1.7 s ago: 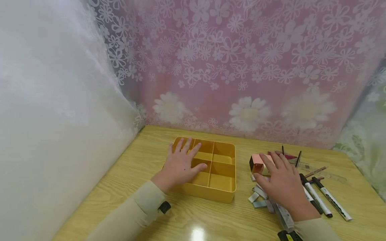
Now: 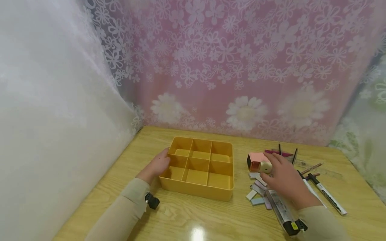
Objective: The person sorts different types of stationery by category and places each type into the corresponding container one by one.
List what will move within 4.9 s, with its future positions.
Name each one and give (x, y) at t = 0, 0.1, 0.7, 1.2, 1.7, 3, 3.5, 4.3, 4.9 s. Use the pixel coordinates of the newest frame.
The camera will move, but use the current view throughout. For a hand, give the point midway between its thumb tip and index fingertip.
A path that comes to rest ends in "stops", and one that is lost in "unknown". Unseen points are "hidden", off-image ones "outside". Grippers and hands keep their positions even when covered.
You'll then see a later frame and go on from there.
pink and cream pencil sharpener: (258, 162) (258, 162) (260, 162) (259, 162) (258, 159) (226, 153) (219, 170) (220, 178) (220, 178)
right hand: (265, 163) (266, 162) (267, 161) (267, 161) (264, 156) (228, 149) (220, 167) (218, 177) (219, 176)

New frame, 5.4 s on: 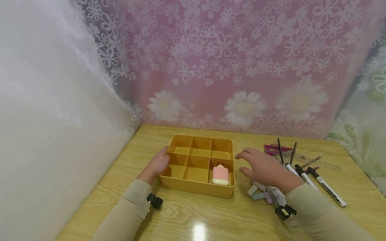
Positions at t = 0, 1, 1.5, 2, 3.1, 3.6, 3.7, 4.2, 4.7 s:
white marker with black cap: (306, 178) (306, 178) (301, 168) (306, 175) (206, 132) (180, 138) (178, 140) (176, 142) (176, 142)
right hand: (241, 164) (299, 165) (299, 168) (291, 158) (205, 114) (183, 124) (181, 128) (182, 130) (191, 129)

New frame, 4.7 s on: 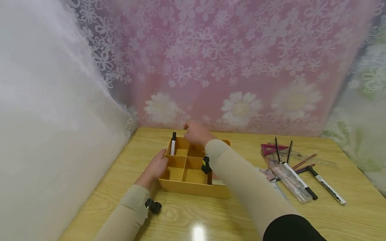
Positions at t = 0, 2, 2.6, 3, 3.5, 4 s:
white marker with black cap and bold lettering: (326, 185) (326, 185) (323, 177) (322, 175) (286, 160) (235, 148)

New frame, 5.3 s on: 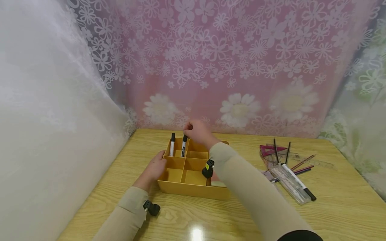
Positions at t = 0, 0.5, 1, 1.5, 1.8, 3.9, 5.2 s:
white marker with black cap and small print: (299, 181) (299, 181) (299, 181) hidden hidden (301, 175) (248, 138)
right hand: (188, 132) (189, 137) (193, 136) (212, 139) (237, 147) (309, 177) (254, 127)

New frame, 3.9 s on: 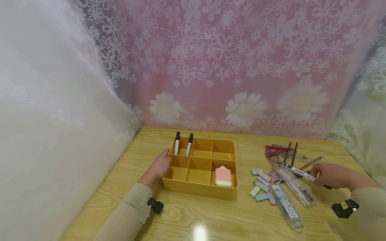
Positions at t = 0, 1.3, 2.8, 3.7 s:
white marker with black cap and small print: (308, 177) (254, 138) (185, 145) (187, 146)
right hand: (316, 179) (260, 127) (189, 131) (210, 133)

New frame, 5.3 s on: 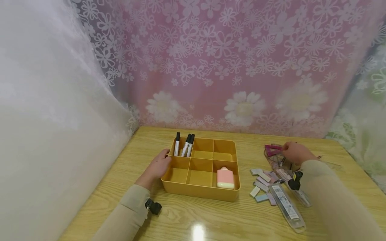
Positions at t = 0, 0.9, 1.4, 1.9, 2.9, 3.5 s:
black pencil: (283, 160) (277, 145) (274, 136) (246, 134) (187, 152) (178, 164)

